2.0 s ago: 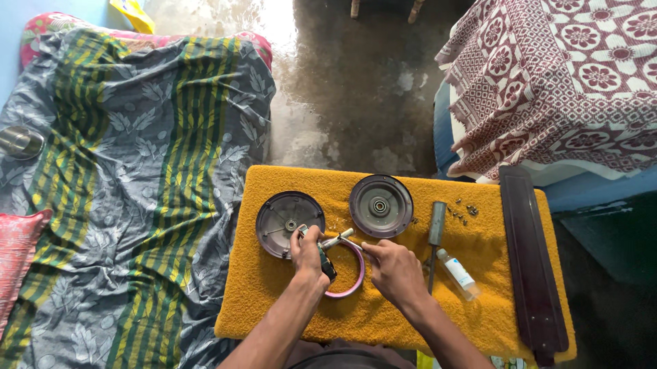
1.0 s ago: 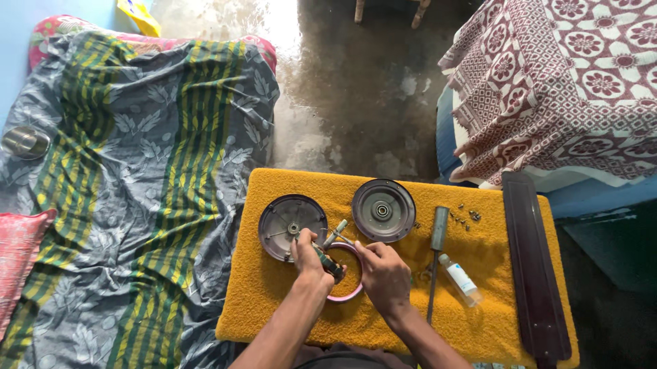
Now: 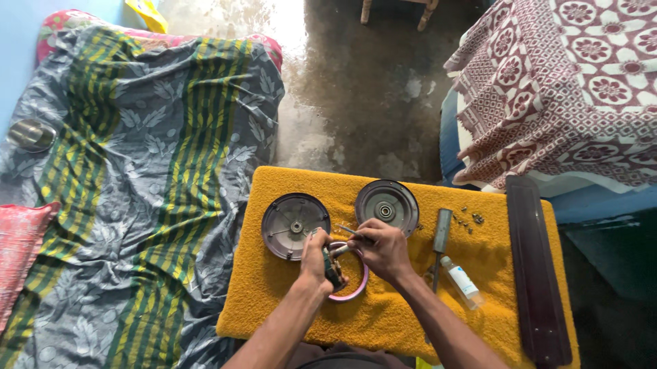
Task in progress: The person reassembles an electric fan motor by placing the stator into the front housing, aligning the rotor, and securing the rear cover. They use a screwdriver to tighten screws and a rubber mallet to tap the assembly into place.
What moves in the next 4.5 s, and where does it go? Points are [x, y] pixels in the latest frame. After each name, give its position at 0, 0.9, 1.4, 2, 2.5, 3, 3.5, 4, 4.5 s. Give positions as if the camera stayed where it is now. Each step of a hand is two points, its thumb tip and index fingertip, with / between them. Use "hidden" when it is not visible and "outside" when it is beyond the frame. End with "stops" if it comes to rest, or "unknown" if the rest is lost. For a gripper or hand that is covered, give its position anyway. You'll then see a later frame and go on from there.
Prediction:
copper-wound stator with shaft: [332, 266] [326, 286] [330, 280] [331, 273] [353, 259] [358, 259] [354, 256] [348, 258] [341, 257]
green-handled screwdriver: [361, 238] [401, 261] [418, 268] stops
left hand: [327, 233]/[325, 235] [326, 255]/[309, 255] [331, 249]/[325, 250] [322, 237]/[337, 247] [332, 232]/[324, 212] [352, 235]/[352, 230] [334, 227]/[337, 248] [334, 228]/[339, 222] [332, 231]/[332, 222]
right hand: [349, 242]/[352, 236] [393, 262]/[396, 263] [353, 256]/[354, 243] [364, 242]/[354, 235] [368, 229]/[365, 219] [363, 234]/[363, 220] [361, 233]/[359, 223] [370, 228]/[363, 220] [361, 237]/[358, 223]

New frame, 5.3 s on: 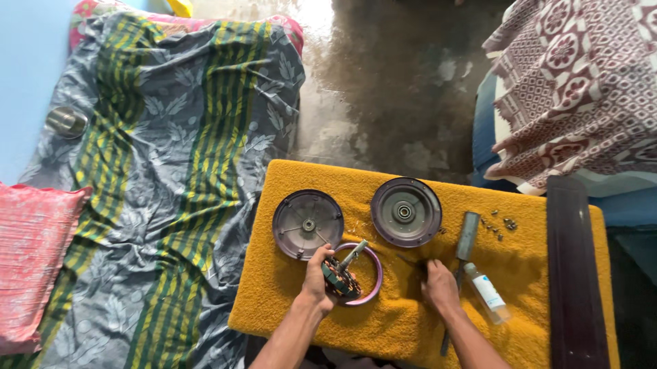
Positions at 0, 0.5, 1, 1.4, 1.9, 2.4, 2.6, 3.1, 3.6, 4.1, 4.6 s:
copper-wound stator with shaft: [341, 279] [341, 276] [351, 274] [350, 275] [353, 274] [348, 267] [349, 270] stops
green-handled screwdriver: [414, 276] [406, 271] [368, 250] [368, 267] [382, 263] [365, 278] [365, 277] [364, 278] [364, 277] stops
left hand: [331, 250]/[333, 245] [333, 255]/[329, 241] [348, 270]/[335, 255] [358, 277]/[351, 261] [346, 252]/[346, 255] [337, 240]/[344, 245] [337, 241]/[345, 246] stops
right hand: [424, 279]/[427, 264] [389, 266]/[388, 258] [355, 257]/[360, 252] [358, 271]/[361, 261] [378, 270]/[381, 255] [369, 288]/[365, 270] [369, 288]/[363, 269] [367, 288]/[360, 273] [372, 286]/[361, 273] [371, 278]/[357, 271] [373, 289]/[362, 274]

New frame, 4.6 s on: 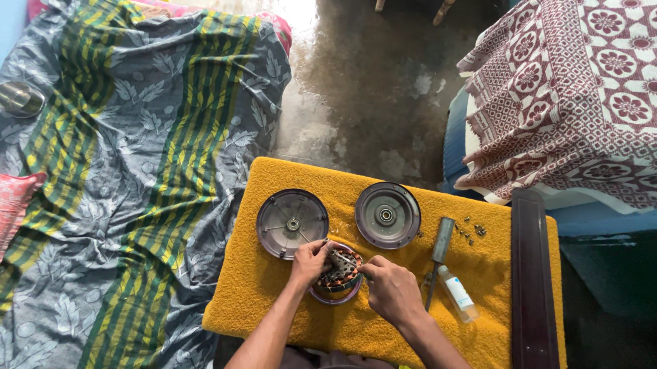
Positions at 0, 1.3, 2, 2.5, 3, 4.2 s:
green-handled screwdriver: [359, 268] [359, 270] [361, 268] [360, 269] [368, 281] [360, 271]

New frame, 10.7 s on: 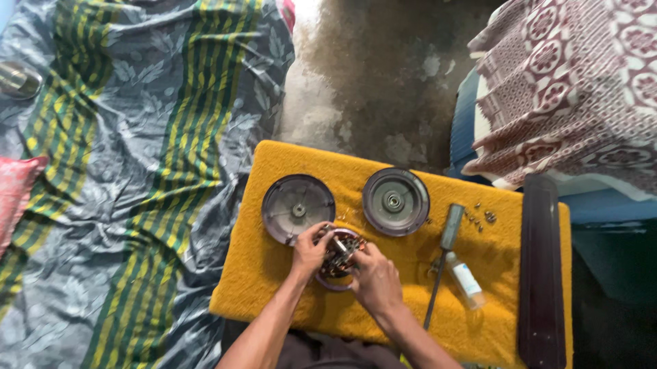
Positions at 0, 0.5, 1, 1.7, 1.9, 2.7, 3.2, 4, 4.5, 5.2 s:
copper-wound stator with shaft: [340, 255] [338, 255] [340, 255] [340, 254] [341, 254] [346, 259] [348, 262] [346, 262] [351, 265] [351, 225]
green-handled screwdriver: [356, 261] [360, 257] [360, 253] [389, 259] [410, 272] stops
left hand: [333, 233]/[334, 226] [330, 233]/[333, 224] [331, 232]/[334, 223] [325, 229]/[328, 224] [327, 229]/[331, 221] [339, 247]/[333, 231] [338, 258]/[334, 253] [307, 238]/[297, 232] [278, 235]/[259, 224] [283, 235]/[269, 224]
right hand: [351, 271]/[351, 263] [357, 266]/[358, 255] [355, 254]/[357, 250] [388, 268]/[392, 262] [406, 277]/[413, 270] [350, 262]/[347, 262] [354, 269]/[358, 262] [341, 267]/[341, 260] [362, 257]/[359, 258] [369, 216]/[364, 216]

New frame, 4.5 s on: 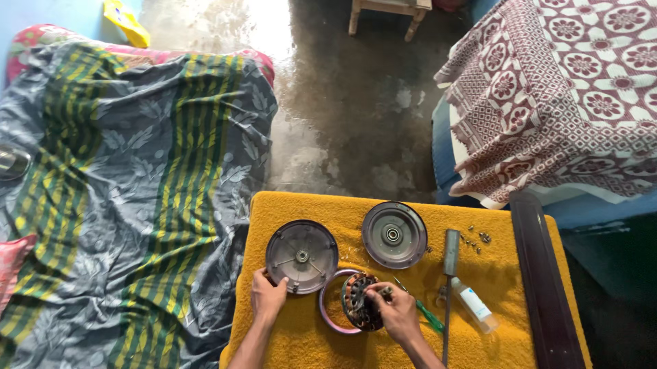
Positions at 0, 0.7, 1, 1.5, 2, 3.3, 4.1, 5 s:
copper-wound stator with shaft: [362, 301] [357, 261] [353, 248] [394, 248] [391, 249] [398, 252] stops
pink rotor ring: [348, 301] [348, 301] [348, 301] [348, 301] [344, 310] [300, 259] [304, 262] [302, 256]
left hand: [286, 278]/[265, 269] [290, 277]/[275, 267] [283, 272]/[266, 281] [331, 312]/[312, 314] [320, 312]/[312, 312] [275, 266]/[265, 256] [276, 262]/[270, 263] [272, 262]/[269, 257]
right hand: [373, 292]/[370, 293] [374, 250]/[369, 250] [360, 242]/[359, 241] [396, 243]/[396, 239] [396, 259]/[416, 251] [326, 254]/[332, 249] [329, 259]/[337, 253] [329, 254]/[335, 245]

